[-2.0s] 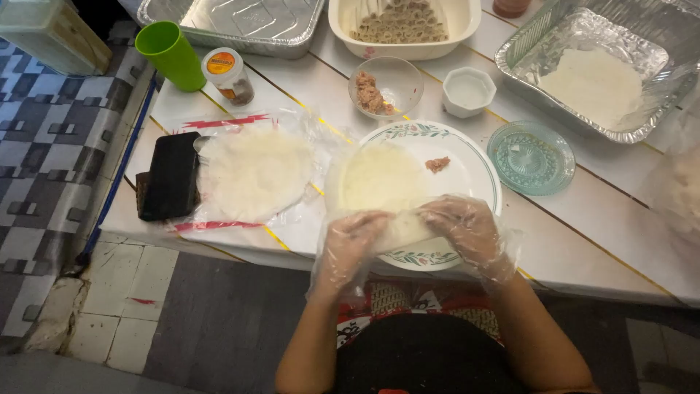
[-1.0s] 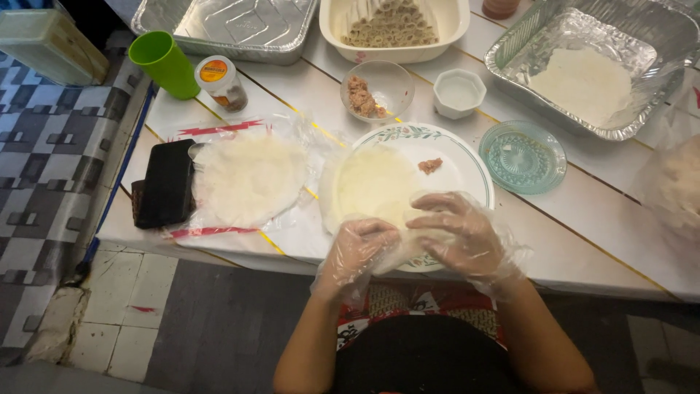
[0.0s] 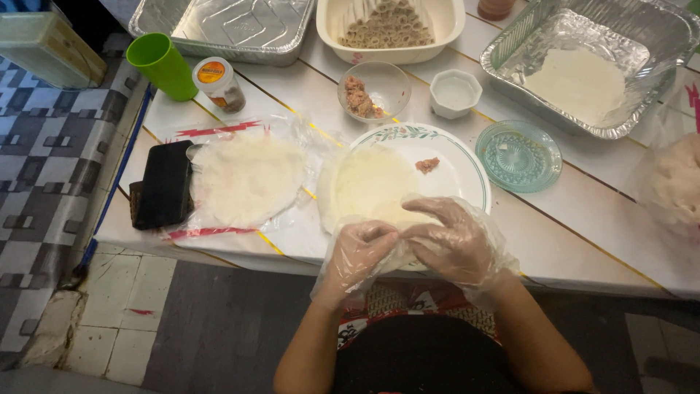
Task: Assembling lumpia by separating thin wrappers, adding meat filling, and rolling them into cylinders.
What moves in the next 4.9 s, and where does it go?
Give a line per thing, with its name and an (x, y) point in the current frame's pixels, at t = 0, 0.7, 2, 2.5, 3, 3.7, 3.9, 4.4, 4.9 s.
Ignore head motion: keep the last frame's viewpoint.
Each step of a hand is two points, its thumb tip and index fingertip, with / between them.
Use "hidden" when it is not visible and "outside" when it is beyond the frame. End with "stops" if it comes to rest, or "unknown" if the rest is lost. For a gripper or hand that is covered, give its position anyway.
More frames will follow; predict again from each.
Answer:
thin translucent lumpia wrapper: (402, 225) (404, 227) (410, 227) (415, 227) (416, 227) (430, 229) (430, 228) (430, 232) (404, 190)
left hand: (403, 235)/(403, 236) (400, 236)/(401, 237) (423, 240)/(418, 239) (418, 239)/(412, 239) (414, 236)/(409, 235) (428, 245)/(424, 245) (429, 241)/(423, 241) (424, 246)/(421, 238) (368, 214)/(366, 210)
right hand: (411, 240)/(405, 235) (416, 242)/(422, 247) (424, 237)/(428, 243) (429, 241)/(417, 244) (435, 245)/(435, 247) (441, 257)/(444, 257) (440, 249)/(429, 242) (427, 243)/(417, 229) (432, 173)/(435, 168)

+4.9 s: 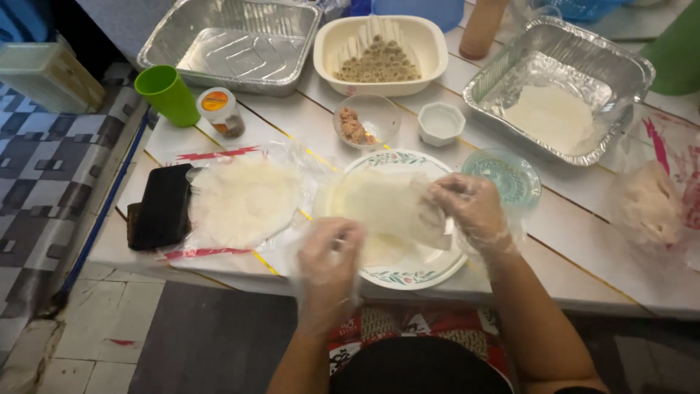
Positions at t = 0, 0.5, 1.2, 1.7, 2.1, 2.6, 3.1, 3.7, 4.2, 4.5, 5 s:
thin translucent lumpia wrapper: (396, 208) (400, 220) (406, 235) stops
left hand: (363, 228)/(361, 225) (403, 234)/(392, 218) (389, 244)/(383, 235) (394, 241)/(384, 246) (384, 239)/(383, 247) (396, 249)/(390, 250) (397, 243)/(388, 242) (391, 238)/(381, 237) (384, 232)/(377, 237) (379, 236)/(376, 240) (391, 241)/(381, 239)
right hand: (422, 192)/(424, 187) (414, 218)/(416, 210) (392, 231)/(396, 225) (390, 239)/(391, 218) (395, 229)/(397, 220) (386, 225)/(396, 208) (385, 229)/(391, 210) (386, 224)/(388, 209) (382, 230)/(388, 212) (381, 237)/(390, 219) (380, 238)/(389, 209)

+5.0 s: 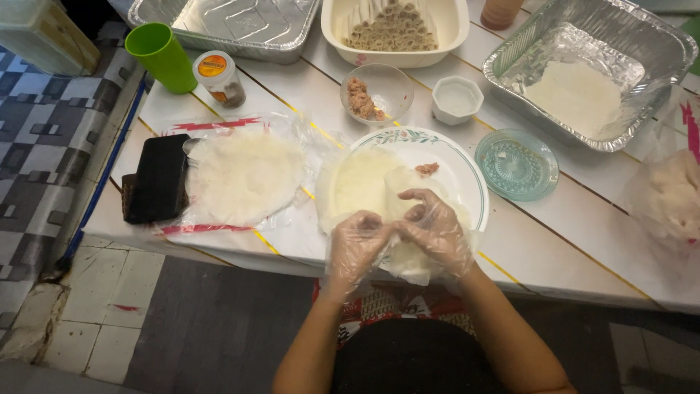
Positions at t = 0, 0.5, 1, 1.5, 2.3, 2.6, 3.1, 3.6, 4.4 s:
left hand: (399, 228)/(388, 225) (400, 231)/(383, 211) (399, 231)/(381, 204) (405, 235)/(375, 200) (392, 236)/(370, 196) (391, 232)/(368, 193) (396, 235)/(366, 192) (411, 225)/(397, 217) (400, 209)/(393, 209)
right hand: (387, 224)/(398, 194) (397, 223)/(407, 194) (401, 218)/(414, 188) (391, 227)/(405, 190) (394, 236)/(412, 191) (403, 229)/(418, 187) (414, 224)/(427, 190) (414, 234)/(415, 202) (407, 214)/(405, 218)

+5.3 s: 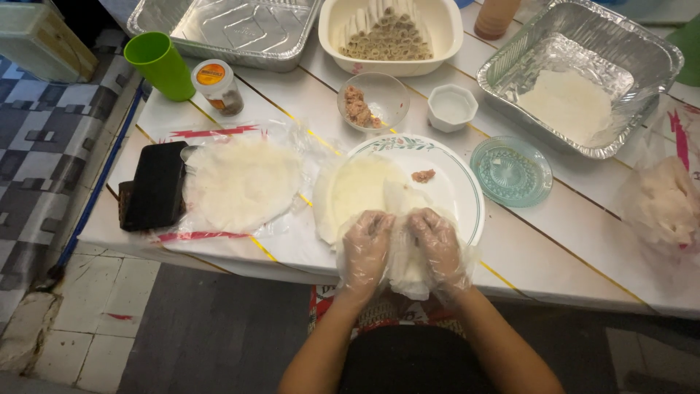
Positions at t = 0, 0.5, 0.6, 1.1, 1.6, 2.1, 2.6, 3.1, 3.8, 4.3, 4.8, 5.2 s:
left hand: (390, 219)/(389, 224) (396, 226)/(393, 229) (400, 228)/(392, 227) (390, 229)/(389, 233) (393, 232)/(393, 235) (390, 235)/(387, 248) (396, 235)/(389, 240) (390, 215)/(389, 221) (394, 214)/(393, 222) (381, 210)/(386, 217) (341, 211)/(337, 187) (344, 203)/(336, 181)
right hand: (408, 214)/(402, 227) (403, 220)/(400, 233) (404, 222)/(402, 236) (406, 221)/(404, 235) (408, 217)/(404, 222) (400, 228)/(403, 225) (390, 230)/(400, 219) (406, 219)/(405, 224) (408, 207)/(407, 216) (408, 209)/(409, 214) (413, 205)/(409, 217) (363, 241)/(375, 220)

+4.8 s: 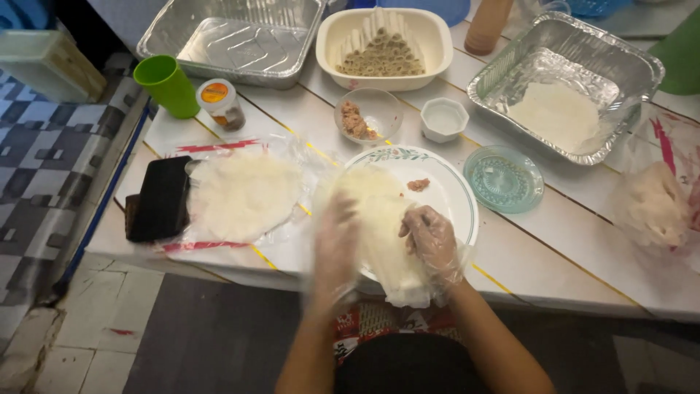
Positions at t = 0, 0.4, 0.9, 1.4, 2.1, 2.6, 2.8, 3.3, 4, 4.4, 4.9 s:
thin translucent lumpia wrapper: (394, 243) (401, 244) (395, 243) (400, 249) (400, 249) (400, 253) (402, 254) (400, 250) (403, 253) (406, 251) (400, 243)
left hand: (338, 219)/(334, 197) (341, 211)/(334, 191) (355, 225)/(352, 213) (387, 226)/(391, 232) (375, 220)/(381, 227) (378, 220)/(384, 227) (383, 229)/(391, 235) (394, 222)/(389, 223) (383, 225)/(390, 232) (392, 228)/(392, 224) (390, 222)/(389, 228)
right hand: (407, 212)/(404, 224) (360, 248)/(372, 228) (375, 234)/(382, 232) (381, 226)/(388, 211) (414, 212)/(413, 220) (410, 215)/(408, 216) (394, 218)/(394, 221) (399, 215)/(394, 222) (405, 212)/(406, 223) (412, 208)/(412, 215) (401, 221)/(403, 233)

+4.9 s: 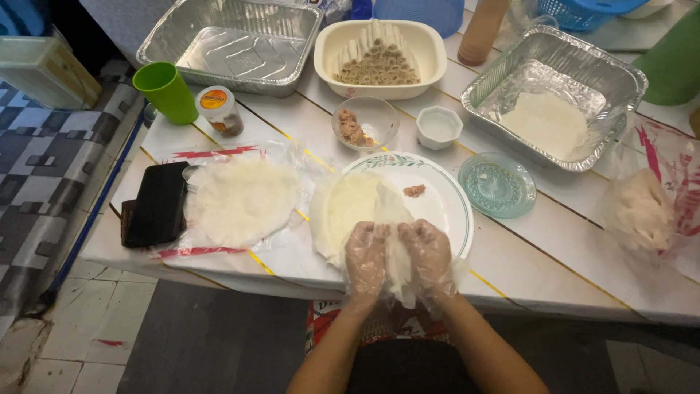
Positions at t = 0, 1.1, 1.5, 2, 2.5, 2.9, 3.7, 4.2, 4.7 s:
left hand: (389, 227)/(387, 232) (405, 239)/(399, 236) (392, 231)/(393, 240) (387, 228)/(385, 236) (396, 227)/(394, 230) (389, 227)/(392, 240) (378, 226)/(383, 237) (399, 228)/(395, 236) (389, 230)/(396, 241)

